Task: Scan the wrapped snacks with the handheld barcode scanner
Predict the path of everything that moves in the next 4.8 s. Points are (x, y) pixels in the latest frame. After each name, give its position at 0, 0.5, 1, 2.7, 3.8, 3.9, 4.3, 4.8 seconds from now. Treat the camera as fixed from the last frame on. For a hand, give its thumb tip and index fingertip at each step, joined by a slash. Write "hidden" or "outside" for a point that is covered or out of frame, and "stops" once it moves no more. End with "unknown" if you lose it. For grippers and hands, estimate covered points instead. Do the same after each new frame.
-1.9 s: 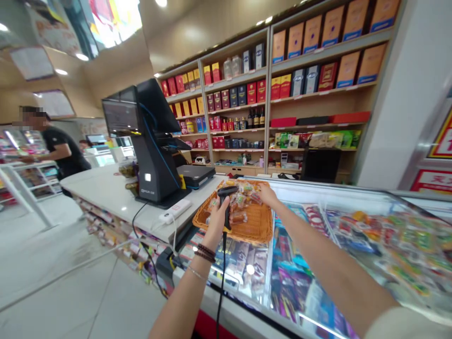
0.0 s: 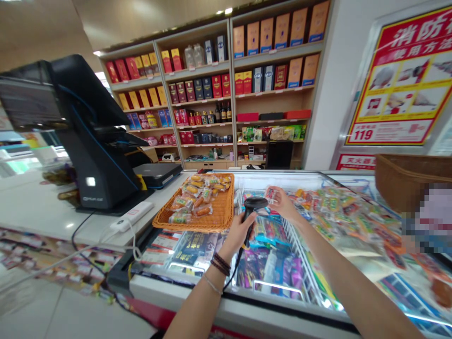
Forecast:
black handheld barcode scanner: (254, 207) (256, 209) (241, 190) (250, 203) (260, 203) (263, 199) (251, 188) (178, 202)
orange-brown wrapped snack: (273, 196) (272, 195) (301, 187) hidden hidden hidden hidden hidden
red-brown wrapped snack: (203, 210) (203, 210) (203, 210) (267, 189) (285, 186) (298, 183) hidden hidden
left hand: (259, 211)/(254, 222) (261, 214)/(254, 223) (246, 191)/(244, 201) (254, 205)/(249, 216) (267, 207)/(261, 216) (271, 202)/(265, 212) (258, 188)/(255, 196) (184, 200)/(184, 212)
right hand: (264, 205)/(268, 189) (264, 205)/(267, 189) (299, 186)/(295, 178) (258, 185)/(260, 185) (278, 183)/(279, 181) (290, 182)/(292, 179) (301, 178)/(302, 169) unknown

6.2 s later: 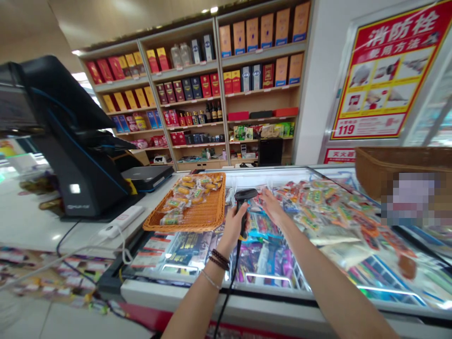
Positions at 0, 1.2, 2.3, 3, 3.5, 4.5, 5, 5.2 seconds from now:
black handheld barcode scanner: (244, 200) (264, 184) (155, 208) (233, 202) (239, 203) (238, 205) stops
reddish wrapped snack: hidden hidden (184, 201) (253, 188) stops
left hand: (250, 201)/(246, 213) (271, 178)/(266, 192) (160, 204)/(165, 219) (239, 205)/(235, 215) (244, 206)/(242, 215) (243, 209)/(239, 220) (248, 210)/(242, 222) (248, 210)/(241, 222)
right hand: (255, 195)/(259, 192) (297, 179)/(294, 168) (183, 211)/(181, 210) (248, 191)/(251, 185) (250, 189)/(253, 185) (253, 200)/(248, 189) stops

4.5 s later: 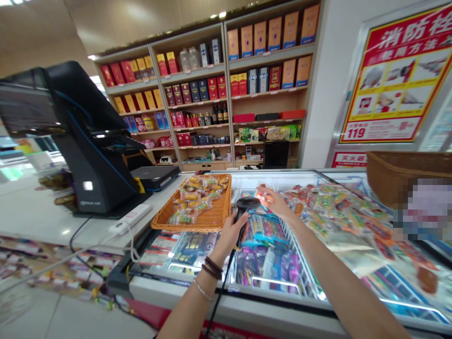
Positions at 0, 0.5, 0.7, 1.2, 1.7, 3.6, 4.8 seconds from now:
black handheld barcode scanner: (246, 207) (249, 207) (249, 207) (262, 194) (210, 189) (256, 206) (208, 182)
reddish wrapped snack: (262, 193) (262, 192) (263, 193) (298, 185) hidden hidden hidden
left hand: (251, 211)/(246, 222) (256, 212)/(249, 224) (256, 213)/(248, 224) (270, 193)/(263, 204) (216, 187)/(214, 199) (262, 210)/(255, 222) (216, 178)/(213, 189)
right hand: (259, 202)/(255, 191) (260, 203)/(255, 191) (261, 203)/(256, 190) (296, 189)/(289, 182) (252, 181)/(247, 173) unknown

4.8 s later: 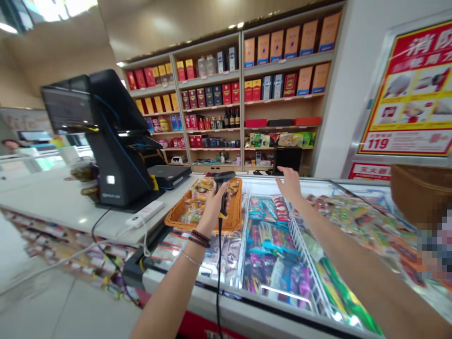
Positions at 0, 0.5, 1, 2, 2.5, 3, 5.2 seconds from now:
black handheld barcode scanner: (222, 184) (185, 201) (210, 203) (256, 209) (258, 210) (295, 194) (263, 206)
yellow-green wrapped snack: hidden (208, 204) (230, 195) (272, 194) (276, 194) (334, 191) hidden
left hand: (231, 181)/(226, 191) (191, 196)/(189, 210) (217, 202)/(213, 214) (264, 213)/(256, 225) (266, 213)/(258, 224) (306, 192)/(296, 205) (270, 207)/(264, 216)
right hand: (276, 176)/(274, 167) (203, 214)/(201, 211) (225, 194)/(226, 192) (265, 189)/(269, 188) (268, 190)/(271, 189) (326, 190)/(329, 186) (271, 192)/(276, 195)

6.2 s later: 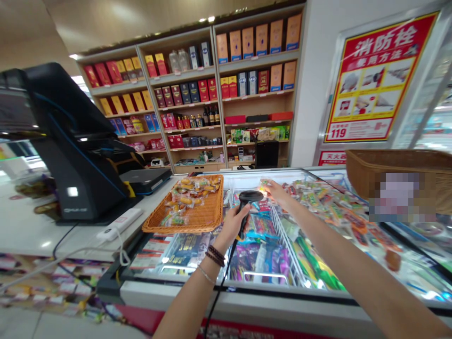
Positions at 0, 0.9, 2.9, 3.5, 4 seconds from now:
black handheld barcode scanner: (248, 201) (259, 188) hidden (249, 200) (250, 201)
yellow-green wrapped snack: (264, 187) (305, 176) hidden hidden hidden
yellow wrapped snack: hidden hidden (228, 192) (263, 184) (264, 185)
left hand: (254, 203)/(247, 213) (266, 186)/(261, 199) unknown
right hand: (258, 183)/(259, 183) (302, 176)/(303, 170) (222, 186)/(224, 188) (258, 178)/(260, 180) (259, 178)/(260, 179)

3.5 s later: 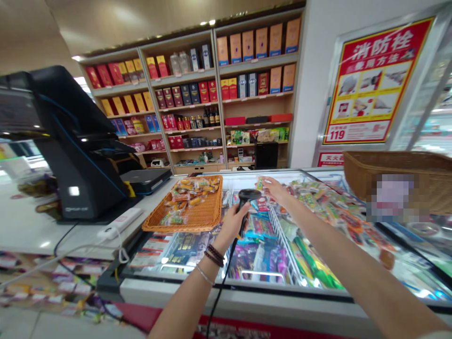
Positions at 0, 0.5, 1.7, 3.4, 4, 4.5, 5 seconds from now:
black handheld barcode scanner: (247, 200) (248, 200) (267, 183) (226, 196) (243, 197) stops
yellow wrapped snack: (261, 185) (262, 185) (316, 184) hidden hidden hidden hidden
left hand: (253, 201)/(247, 212) (254, 203)/(247, 213) (274, 179)/(268, 192) (231, 196)/(228, 207) (250, 198)/(244, 209) stops
right hand: (256, 179)/(259, 180) (258, 179)/(259, 179) (309, 179)/(314, 174) unknown

